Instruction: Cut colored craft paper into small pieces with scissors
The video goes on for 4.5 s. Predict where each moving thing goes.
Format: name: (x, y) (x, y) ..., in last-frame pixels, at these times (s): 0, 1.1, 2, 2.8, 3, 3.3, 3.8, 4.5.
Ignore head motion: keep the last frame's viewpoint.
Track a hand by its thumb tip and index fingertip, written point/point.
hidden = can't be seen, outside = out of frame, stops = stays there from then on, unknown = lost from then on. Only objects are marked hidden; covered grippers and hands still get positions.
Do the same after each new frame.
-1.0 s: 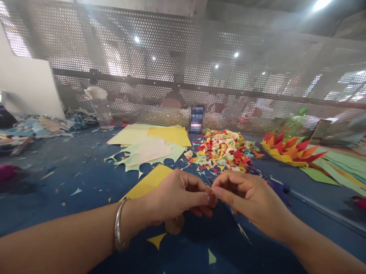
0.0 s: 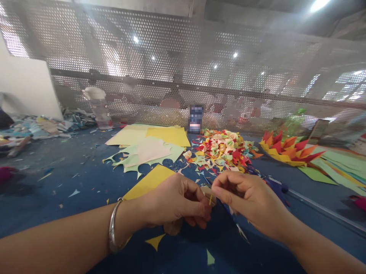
thin yellow paper strip: (210, 199) (207, 189) (197, 171) (197, 172) (199, 177) (191, 166) stops
left hand: (214, 211)/(209, 215) (219, 199)/(205, 184) (203, 175)/(196, 172) (202, 175)/(196, 173) (204, 181)/(199, 181) (196, 167)/(193, 170) (199, 168)/(195, 170) (197, 167)/(193, 168)
right hand: (213, 190)/(216, 198) (211, 190)/(215, 199) (238, 156)/(237, 164) (254, 173)/(252, 177) (275, 192)/(275, 194) (289, 212)/(288, 211) (280, 219)/(276, 221) (223, 182)/(212, 181)

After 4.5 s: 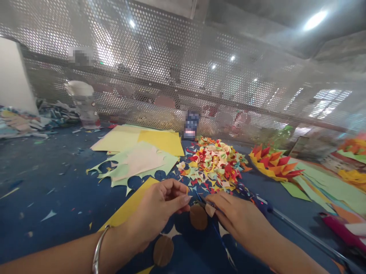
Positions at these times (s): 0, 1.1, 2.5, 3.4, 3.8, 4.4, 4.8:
thin yellow paper strip: (188, 193) (183, 185) (183, 185) (189, 192) (190, 196) (188, 195) (191, 201)
thin blue paintbrush: (217, 230) (217, 230) (217, 230) (217, 230) (217, 230) (217, 227) (218, 209)
small folded pink and green paper piece: (210, 209) (189, 197) stops
left hand: (193, 195)/(188, 195) (189, 188)/(184, 187) (187, 188)/(184, 188) (195, 197)/(190, 195) (197, 202)/(191, 199) (192, 202)/(188, 197) (197, 208)/(193, 205)
right hand: (217, 207)/(205, 204) (195, 193)/(192, 193) (211, 205)/(215, 215) (276, 232)/(280, 234) (238, 231)/(241, 238) (226, 233)/(227, 240) (235, 218)/(233, 217)

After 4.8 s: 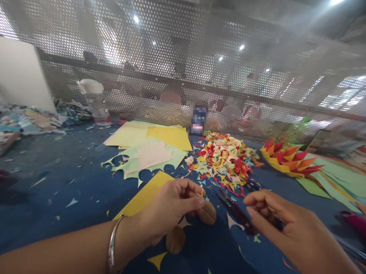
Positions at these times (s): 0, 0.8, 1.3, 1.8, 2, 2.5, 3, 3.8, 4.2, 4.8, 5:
thin yellow paper strip: (202, 193) (207, 217) (205, 225) (207, 229) (207, 230) (208, 224) (205, 231) hidden hidden hidden hidden
thin blue paintbrush: (229, 202) (217, 212) (222, 218) (221, 221) (222, 222) (221, 224) (220, 225) (219, 222) (215, 214) (213, 211) (214, 209)
left hand: (208, 200)/(204, 197) (207, 184)/(207, 211) (215, 210)/(208, 220) (218, 225)/(217, 221) (217, 227)/(216, 223) (215, 233)/(212, 209) (216, 224)/(212, 207) (210, 225)/(211, 208) (211, 221)/(207, 192) (207, 212)/(201, 188) (207, 208)/(200, 188)
right hand: (247, 211)/(245, 210) (233, 220)/(230, 223) (233, 221)/(230, 224) (230, 227)/(229, 236) (229, 227)/(230, 235) (228, 228)/(233, 239) (228, 228)/(233, 241) (227, 228)/(234, 242) (228, 222)/(233, 234) (230, 220)/(235, 236) (230, 219)/(235, 235)

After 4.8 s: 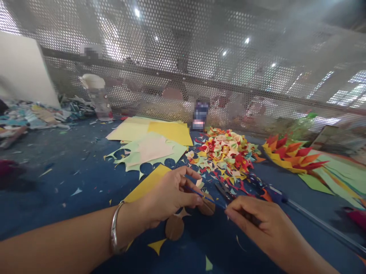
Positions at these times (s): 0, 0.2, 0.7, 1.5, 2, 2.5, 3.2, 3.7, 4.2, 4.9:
thin yellow paper strip: hidden hidden hidden (202, 189) (205, 194) (206, 195) (209, 198) (210, 199) (210, 199) (209, 203)
thin blue paintbrush: (212, 201) (212, 199) (221, 201) (226, 192) (237, 182) (269, 192) (279, 221) (281, 226) (278, 228) (255, 247)
left hand: (205, 201)/(200, 180) (205, 198)/(199, 180) (200, 182)/(196, 174) (205, 188)/(200, 184) (209, 195)/(207, 194) (212, 192)/(208, 197) (215, 196)/(207, 191) (218, 199)/(207, 192) (219, 202)/(207, 191) (214, 211)/(210, 196)
right hand: (227, 210)/(232, 225) (227, 209)/(232, 224) (229, 208)/(236, 224) (234, 201)/(239, 216) (237, 200)/(243, 216) (246, 203)/(240, 198) (240, 216)/(234, 208) (236, 217)/(229, 210) (236, 215)/(228, 209) (246, 229)/(227, 224)

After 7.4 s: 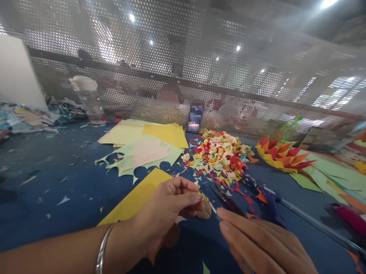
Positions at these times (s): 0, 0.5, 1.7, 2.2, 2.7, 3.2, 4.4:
thin yellow paper strip: (201, 195) hidden hidden hidden (189, 205) stops
thin blue paintbrush: (220, 219) (266, 233) (231, 231) stops
small folded pink and green paper piece: (196, 183) (196, 183) (197, 190) (199, 180) (205, 182) (209, 186) (210, 193)
left hand: (204, 193)/(196, 191) (194, 190)/(193, 186) (196, 190)/(200, 180) (193, 176)/(196, 179) (201, 179)/(204, 176) (210, 185)/(208, 171) (207, 186)/(210, 181)
right hand: (240, 251)/(222, 234) (235, 218)/(230, 215) (223, 209)/(234, 221) (207, 189)/(211, 194) (208, 187)/(206, 187) (212, 189)/(211, 189) (210, 193)/(209, 191)

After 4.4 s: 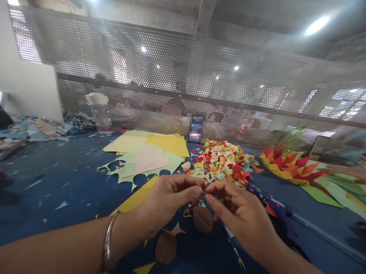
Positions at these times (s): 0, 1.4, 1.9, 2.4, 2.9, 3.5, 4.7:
small folded pink and green paper piece: (203, 192) (204, 195) (206, 198) (206, 200) (201, 204) (202, 201) (199, 216)
left hand: (204, 190)/(208, 186) (204, 198)/(208, 191) (203, 200)/(208, 193) (203, 200)/(208, 196) (195, 203)/(200, 201) (200, 198)/(197, 198) (193, 186)/(191, 185)
right hand: (207, 197)/(206, 196) (209, 198)/(205, 203) (210, 197)/(202, 199) (211, 199)/(203, 200) (206, 202)/(201, 205) (209, 203)/(202, 205) (207, 221)/(199, 216)

